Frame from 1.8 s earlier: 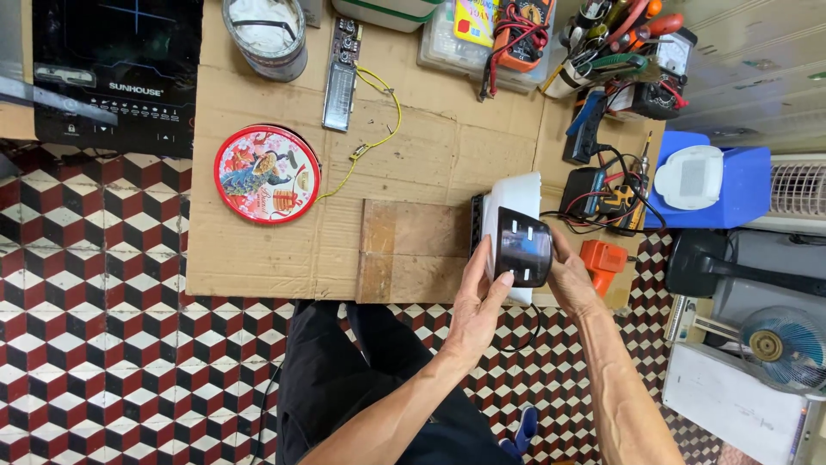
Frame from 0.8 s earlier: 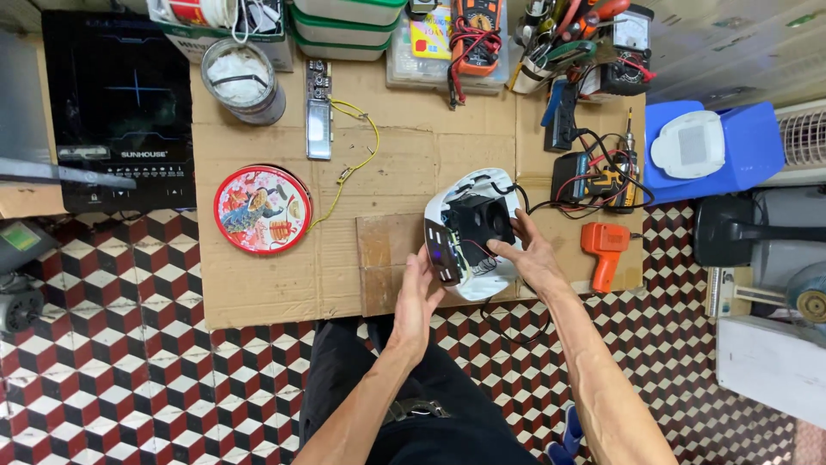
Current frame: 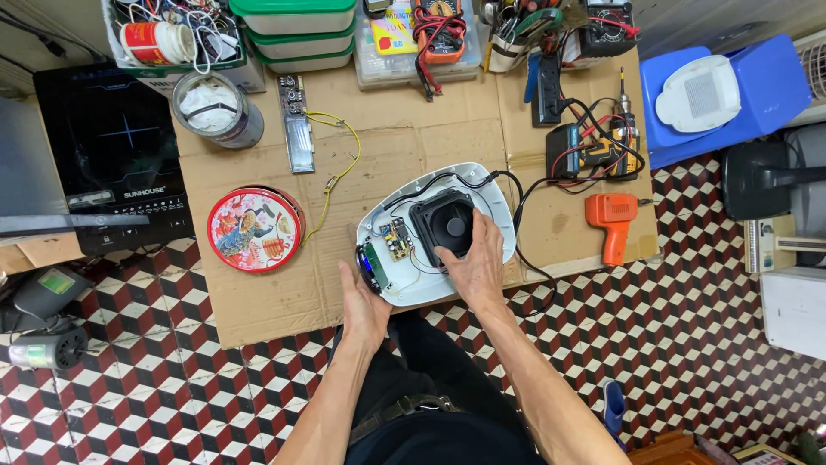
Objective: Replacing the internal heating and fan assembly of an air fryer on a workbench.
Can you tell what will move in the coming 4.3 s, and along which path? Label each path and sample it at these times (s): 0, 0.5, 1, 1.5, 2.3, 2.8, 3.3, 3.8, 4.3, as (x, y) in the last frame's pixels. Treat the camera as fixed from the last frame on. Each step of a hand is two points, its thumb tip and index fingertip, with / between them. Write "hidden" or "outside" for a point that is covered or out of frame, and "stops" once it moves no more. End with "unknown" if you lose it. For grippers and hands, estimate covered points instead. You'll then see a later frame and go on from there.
left hand: (340, 262)/(376, 250) (341, 260)/(377, 246) (339, 261)/(375, 251) (347, 266)/(340, 248) (441, 270)/(441, 204) (461, 265)/(436, 207) (447, 269)/(436, 213) (431, 259)/(428, 211) (437, 268)/(431, 207)
right hand: (436, 253)/(478, 209) (437, 253)/(476, 210) (436, 255)/(476, 212) (436, 257)/(481, 211) (439, 253)/(486, 206) (475, 251)/(489, 214) (482, 241)/(492, 210) (428, 210)/(444, 177) (454, 245)/(482, 211)

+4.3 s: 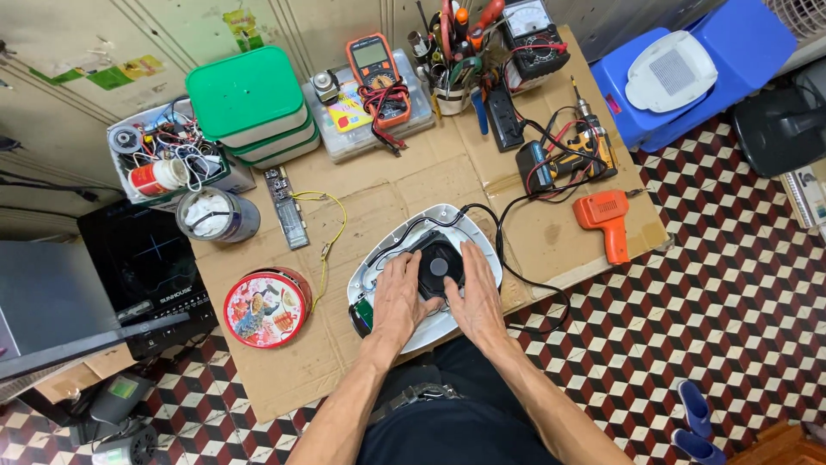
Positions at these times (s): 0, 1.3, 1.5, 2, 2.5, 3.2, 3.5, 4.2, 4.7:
white air fryer head with black fan and control panel: (426, 276) (423, 278) (422, 277) (440, 260) (449, 258) (461, 261) (460, 262) (470, 263) (451, 261)
left hand: (437, 305)/(417, 252) (361, 308)/(389, 296) (367, 308)/(394, 300) (383, 272)/(423, 270) (406, 259)/(415, 252) (441, 262)/(412, 242) (441, 264)/(416, 242) (450, 261)/(417, 228) (435, 262)/(413, 229)
right hand: (448, 281)/(466, 244) (418, 284)/(450, 237) (417, 283)/(450, 236) (451, 259)/(480, 223) (467, 255)/(479, 226) (483, 257)/(482, 227) (486, 249)/(482, 228) (490, 258)/(475, 261) (475, 257)/(477, 233)

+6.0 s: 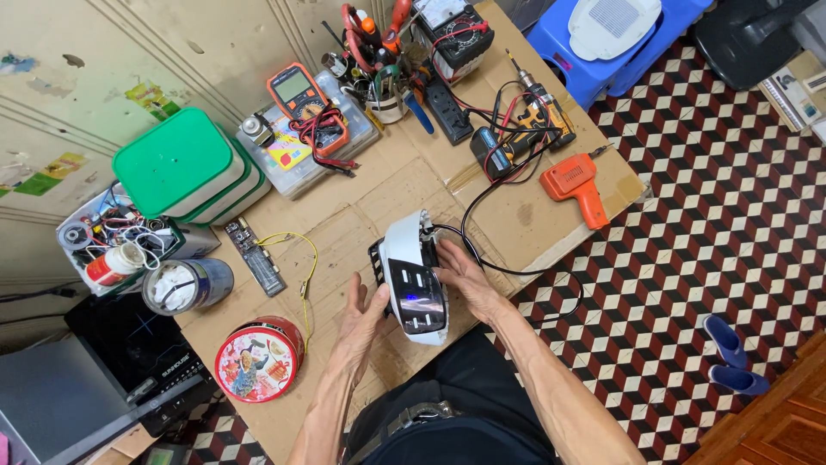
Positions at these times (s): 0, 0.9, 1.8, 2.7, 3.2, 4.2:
white air fryer head with black fan and control panel: (413, 276) (418, 282) (385, 294) (369, 301) (379, 314) (409, 324)
left hand: (383, 292)/(352, 277) (390, 292)/(366, 245) (315, 322)/(338, 300) (296, 295)/(313, 301) (310, 328)/(330, 324) (386, 353)/(367, 321)
right hand: (434, 273)/(441, 241) (441, 270)/(445, 242) (396, 289)/(415, 244) (374, 297)/(391, 248) (380, 316)/(396, 258) (425, 331)/(441, 263)

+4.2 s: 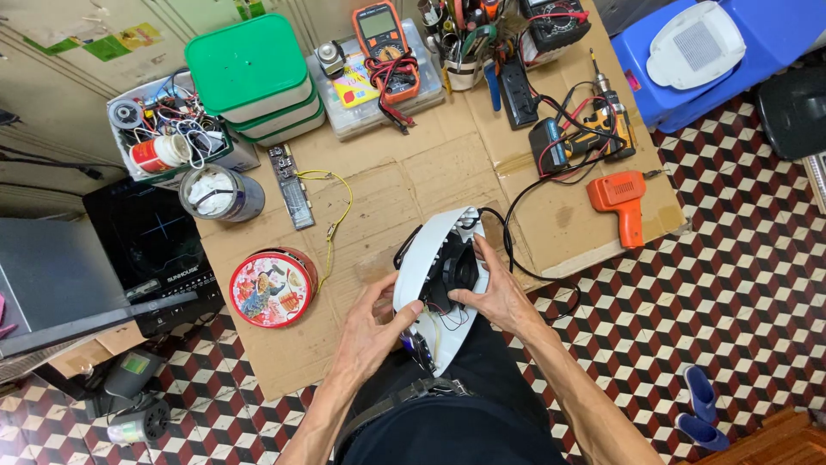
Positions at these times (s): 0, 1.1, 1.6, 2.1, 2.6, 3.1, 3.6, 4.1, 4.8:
left hand: (418, 308)/(400, 274) (396, 260)/(387, 245) (395, 254)/(407, 251) (395, 253)/(409, 254) (396, 250)/(415, 251) (398, 249)/(408, 241) (398, 253)/(394, 245) stops

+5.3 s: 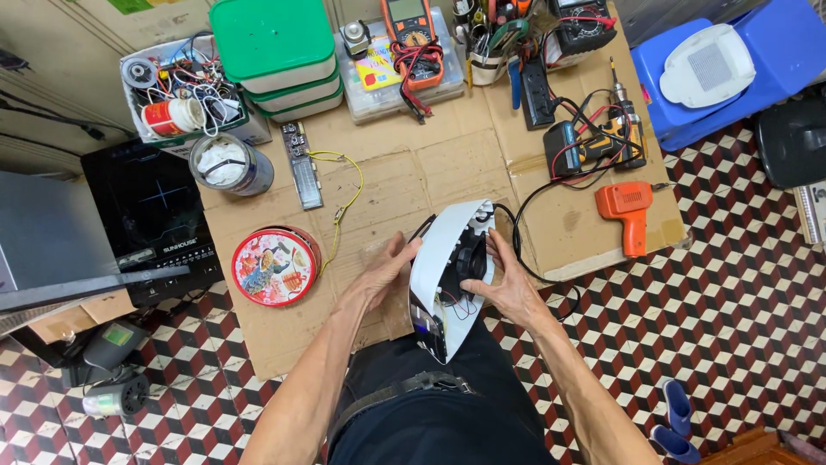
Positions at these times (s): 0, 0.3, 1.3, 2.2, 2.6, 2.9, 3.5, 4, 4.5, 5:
left hand: (416, 242)/(396, 237) (417, 242)/(400, 238) (412, 246)/(415, 238) (408, 248)/(405, 244) (408, 247)/(404, 245) (410, 244)/(402, 243) (414, 238)/(417, 266) (415, 238)/(396, 275) (420, 237)/(415, 265) (413, 239)/(389, 231)

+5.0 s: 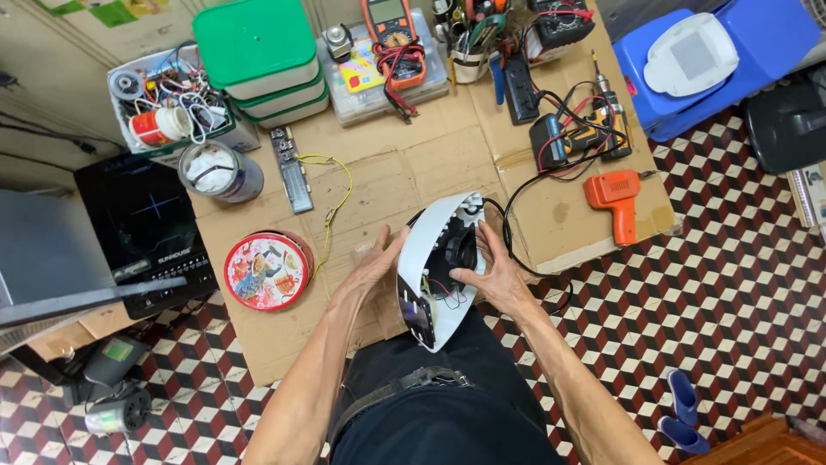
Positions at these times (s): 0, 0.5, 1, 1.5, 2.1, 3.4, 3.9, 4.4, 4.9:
left hand: (407, 233)/(383, 229) (402, 227)/(425, 232) (400, 223)/(420, 229) (406, 224)/(395, 233) (406, 226)/(408, 227) (388, 316)/(385, 246) (405, 328)/(386, 245) stops

